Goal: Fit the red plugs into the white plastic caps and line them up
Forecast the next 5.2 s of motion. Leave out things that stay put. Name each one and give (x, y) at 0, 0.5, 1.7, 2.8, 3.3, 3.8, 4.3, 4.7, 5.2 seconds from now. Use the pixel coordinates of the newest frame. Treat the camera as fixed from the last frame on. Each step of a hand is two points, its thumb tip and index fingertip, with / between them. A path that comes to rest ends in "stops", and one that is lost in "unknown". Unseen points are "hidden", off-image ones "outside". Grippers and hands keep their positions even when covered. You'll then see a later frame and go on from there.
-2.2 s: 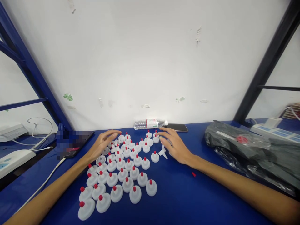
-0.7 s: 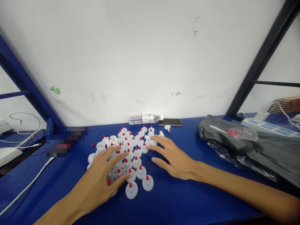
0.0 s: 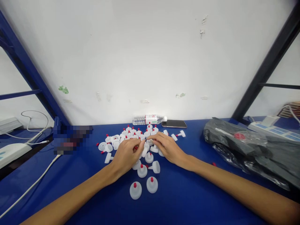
left hand: (147, 144)/(141, 149) (145, 141)/(144, 148) (137, 138)/(134, 137) (144, 132)/(143, 128) (146, 130)/(144, 126) (141, 131)/(139, 128) (137, 132)/(135, 130) (138, 134)/(136, 132) (140, 132)/(138, 129)
right hand: (153, 141)/(146, 140) (146, 159)/(143, 146) (152, 141)/(152, 144) (143, 133)/(143, 128) (152, 126)/(151, 122) (150, 127)/(151, 125) (162, 127)/(161, 124) (158, 135)/(157, 133) (153, 130)/(156, 133)

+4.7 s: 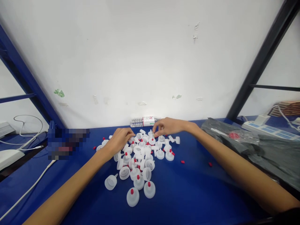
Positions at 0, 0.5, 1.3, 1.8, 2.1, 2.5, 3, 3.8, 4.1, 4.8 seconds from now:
white plastic cap: (170, 156) (170, 156) (170, 156) (170, 156) (170, 156) (170, 156) (174, 149) (163, 163) stops
left hand: (136, 136)/(134, 135) (137, 134)/(135, 132) (140, 143)/(137, 142) (143, 143)/(141, 139) (144, 141)/(142, 138) (142, 138)/(137, 142) (133, 151)/(130, 153) (132, 146)/(129, 152) (137, 143)/(139, 141) (143, 167)/(143, 166)
right hand: (155, 137)/(154, 135) (150, 132)/(154, 134) (153, 134)/(153, 135) (148, 140)/(148, 142) (152, 134)/(161, 136) (173, 152)/(170, 152) (169, 145)/(164, 148) (166, 141)/(164, 140) (165, 143)/(164, 140) (162, 142)/(161, 142)

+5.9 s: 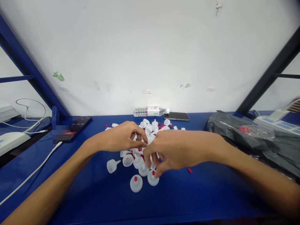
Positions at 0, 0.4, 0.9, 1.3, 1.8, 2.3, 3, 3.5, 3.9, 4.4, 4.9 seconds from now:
white plastic cap: (136, 184) (136, 184) (140, 185) (141, 184) (143, 189) stops
red plug: (136, 179) (136, 179) (141, 176) (143, 176) (147, 165) hidden hidden hidden hidden hidden hidden
left hand: (147, 146)/(148, 147) (132, 186)/(143, 174) (141, 184)/(144, 190) (145, 190)/(146, 185) (149, 170)/(149, 170) (122, 117)/(119, 118) (118, 126)/(115, 127) (123, 122)/(119, 121) (137, 129)/(137, 124) (139, 132)/(138, 128) (140, 132)/(139, 128)
right hand: (155, 174)/(152, 173) (160, 172)/(159, 176) (158, 143)/(163, 144) (161, 134)/(161, 136) (164, 128)/(167, 131) (176, 125)/(175, 124) (178, 134)/(171, 129) (170, 125)/(172, 124) (158, 125)/(155, 121) (149, 128)/(141, 126) (151, 129)/(140, 130)

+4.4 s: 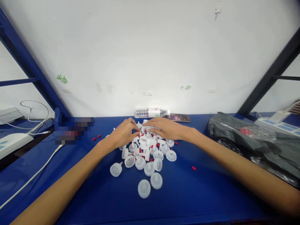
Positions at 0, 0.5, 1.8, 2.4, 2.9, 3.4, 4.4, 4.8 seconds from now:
left hand: (140, 133)/(140, 129) (141, 134)/(141, 130) (144, 133)/(142, 133) (138, 128)/(137, 124) (130, 126)/(128, 122) (123, 122)/(123, 121) (124, 123)/(126, 126) (139, 151)/(143, 134)
right hand: (150, 130)/(142, 127) (152, 130)/(141, 131) (159, 124)/(157, 123) (164, 121)/(160, 121) (167, 117)/(165, 118) (200, 133)/(192, 132) (185, 149)/(178, 145) (211, 151)/(202, 140)

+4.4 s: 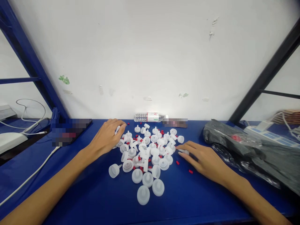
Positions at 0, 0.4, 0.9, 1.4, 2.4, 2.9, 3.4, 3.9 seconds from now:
left hand: (126, 126)/(127, 129) (140, 154)/(144, 138) (118, 170)/(123, 146) (135, 183)/(132, 154) (114, 174)/(120, 153) (98, 169)/(100, 155) (99, 172)/(102, 158) (101, 171)/(103, 157)
right hand: (183, 153)/(176, 149) (207, 155)/(198, 145) (189, 151)/(184, 138) (170, 172)/(171, 147) (196, 174)/(191, 161) stops

